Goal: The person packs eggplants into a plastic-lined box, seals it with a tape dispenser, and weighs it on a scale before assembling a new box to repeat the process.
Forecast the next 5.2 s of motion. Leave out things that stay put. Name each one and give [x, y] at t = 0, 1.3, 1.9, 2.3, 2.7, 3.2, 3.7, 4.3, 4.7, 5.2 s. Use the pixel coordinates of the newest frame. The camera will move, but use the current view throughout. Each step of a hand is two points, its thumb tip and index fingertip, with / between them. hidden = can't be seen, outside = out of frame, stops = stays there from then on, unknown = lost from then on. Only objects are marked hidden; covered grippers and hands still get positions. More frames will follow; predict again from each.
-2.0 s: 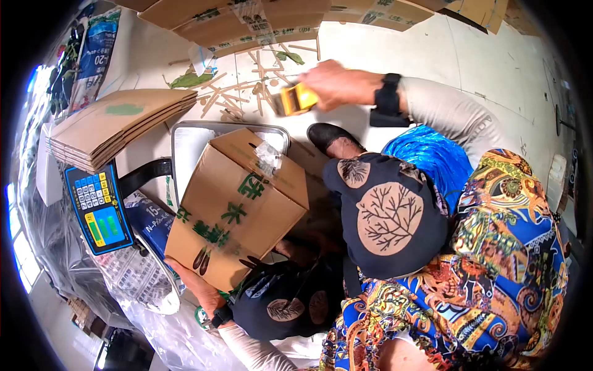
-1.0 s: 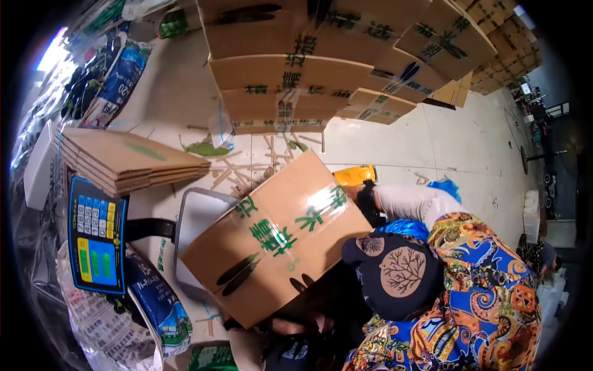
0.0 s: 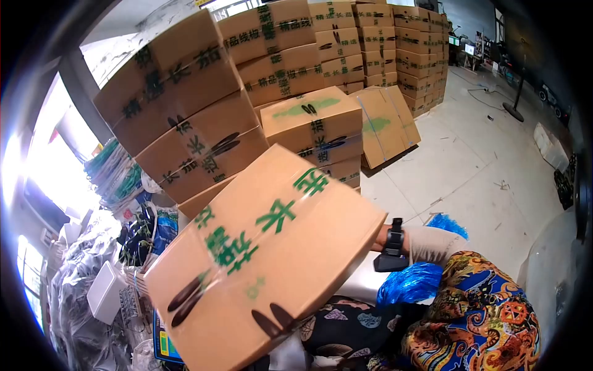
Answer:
sealed cardboard box with green-printed tape: [259, 255] [326, 76] [302, 85] [302, 85] hidden hidden hidden hidden hidden hidden
foldable cardboard box with green smudge: [188, 288] [188, 288] [188, 288] [188, 288] [188, 288] [181, 279] [180, 268] [223, 273] [253, 242] [224, 268]
left hand: [287, 271]/[290, 263] [269, 123]/[279, 123] [310, 124]/[292, 120] [263, 269]/[270, 261] outside/[257, 365] outside outside outside outside outside
right hand: [338, 217]/[324, 234] [394, 87]/[380, 97] [349, 105]/[357, 91] [295, 198]/[295, 199] [177, 298]/[191, 291] [160, 296]/[167, 292] [169, 285]/[167, 277] [227, 305]/[224, 290] [219, 267]/[224, 258] unknown

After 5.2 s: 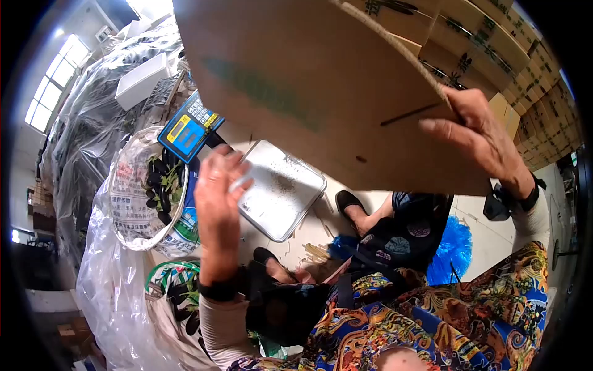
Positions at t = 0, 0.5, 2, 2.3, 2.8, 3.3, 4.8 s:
foldable cardboard box with green smudge: [320, 97] [273, 187] [288, 180] [287, 178] [287, 183] [289, 172] [283, 190]
left hand: [216, 159]/[227, 148] [208, 133]/[188, 138] [238, 201]/[225, 208] [236, 195]/[231, 203] [179, 204]/[198, 185] [225, 181]/[212, 171] [215, 172]/[213, 163]
right hand: [424, 127]/[406, 106] [296, 191]/[294, 183] [246, 134]/[242, 123] [310, 164]/[298, 149] [271, 200]/[246, 190] [286, 149]/[283, 127] [327, 165]/[311, 121]

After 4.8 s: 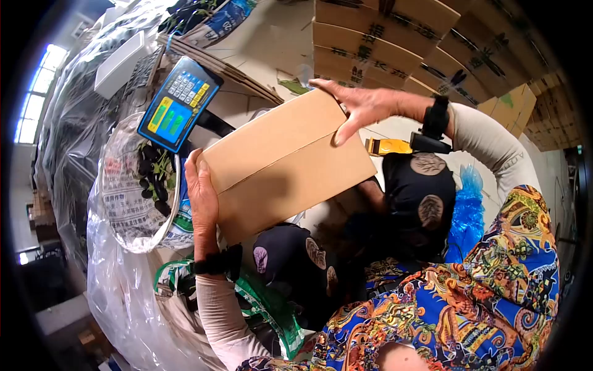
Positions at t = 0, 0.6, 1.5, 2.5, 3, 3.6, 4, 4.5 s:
yellow tape dispenser: hidden [407, 148] [386, 77] [242, 172] [227, 178] [230, 183] [224, 191] [225, 195]
foldable cardboard box with green smudge: [285, 165] [279, 175] [283, 173] [318, 166] [318, 166] [318, 166] [318, 166] [319, 159]
left hand: [202, 162]/[199, 150] [202, 164]/[203, 156] [201, 170]/[202, 158] [202, 179]/[225, 168] [204, 178]/[216, 177] [181, 217]/[191, 221] [218, 204]/[223, 209] [234, 201]/[234, 203]
right hand: [337, 141]/[312, 85] [379, 120]/[375, 97] [400, 113]/[388, 77] [287, 191]/[268, 133] [280, 202]/[266, 142] [279, 191]/[265, 144] [271, 193]/[255, 153] [265, 203]/[253, 156]

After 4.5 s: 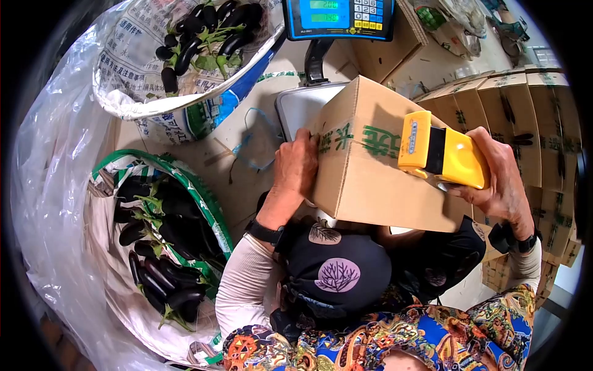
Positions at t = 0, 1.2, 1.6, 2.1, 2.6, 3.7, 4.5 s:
yellow tape dispenser: [443, 155] [446, 163] [465, 195] [447, 194] [432, 204] hidden hidden
foldable cardboard box with green smudge: [380, 162] [364, 176] [365, 160] [376, 166] [381, 165] [373, 167] [334, 152]
left hand: [314, 138]/[307, 139] [362, 112]/[373, 90] [366, 97]/[340, 65] [379, 98]/[348, 64] [381, 99]/[345, 78] [349, 89]/[313, 73] [313, 80]/[304, 95]
right hand: [454, 192]/[467, 149] [469, 188]/[480, 161] [470, 217]/[482, 196] [454, 216]/[463, 194] [439, 224]/[447, 208] [449, 193]/[436, 198] [410, 162]/[394, 163]

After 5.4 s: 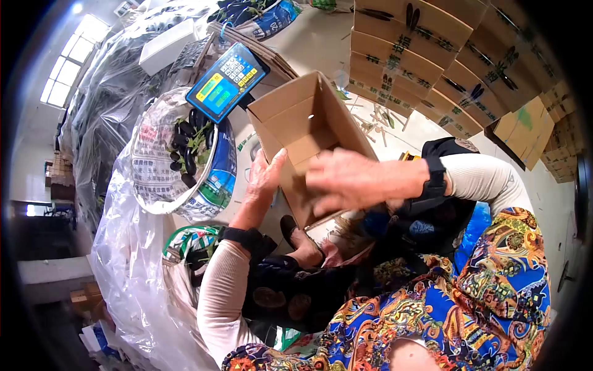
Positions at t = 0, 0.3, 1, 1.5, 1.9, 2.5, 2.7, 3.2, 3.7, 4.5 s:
foldable cardboard box with green smudge: [310, 144] [316, 154] [317, 166] [312, 166] [298, 159] [270, 149] [268, 151] [272, 154] [275, 149] [292, 153]
blue plastic liner bag: hidden hidden hidden hidden hidden hidden hidden hidden [431, 222] [459, 206]
left hand: [282, 150]/[278, 144] [269, 152]/[275, 150] [291, 174]/[267, 168] [281, 164]/[272, 159] [277, 165]/[256, 156] [252, 156]/[241, 160] [251, 155]/[241, 156] [259, 154]/[250, 153] [264, 158]/[255, 154] [264, 131]/[261, 125]
right hand: [325, 209]/[319, 187] [335, 120]/[344, 118] [339, 137]/[359, 117] [333, 138]/[344, 135] [436, 93]/[435, 96] [451, 238]/[453, 238] [437, 235]/[442, 230] [445, 254]/[447, 250] [428, 211]/[425, 206] [466, 196]/[467, 203]

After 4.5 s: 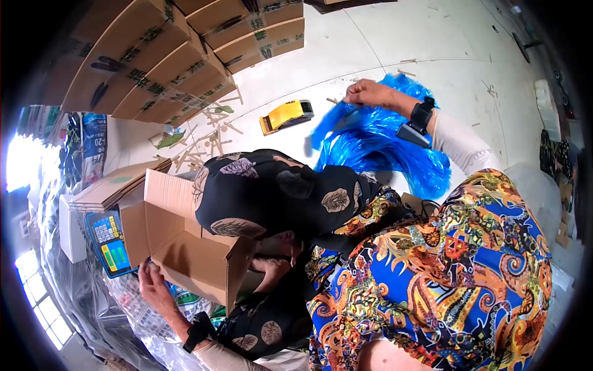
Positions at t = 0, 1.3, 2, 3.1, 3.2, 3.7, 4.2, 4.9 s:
foldable cardboard box with green smudge: [185, 239] [192, 288] stops
blue plastic liner bag: [347, 116] [161, 179] [171, 263] [133, 267] [159, 280] [189, 316] [201, 290] [189, 267]
left hand: [153, 267]/[149, 259] [181, 253]/[177, 250] [172, 261]/[170, 246] [150, 281]/[144, 270] [144, 272]/[141, 262] [172, 292]/[162, 279] [161, 272]/[153, 262] [150, 279]/[147, 269]
right hand: [344, 101]/[353, 104] [168, 149]/[165, 131] [155, 261]/[127, 263] [144, 276]/[136, 270] [246, 303]/[237, 303] [198, 333]/[173, 295] [168, 295]/[172, 292] [138, 221]/[134, 227]

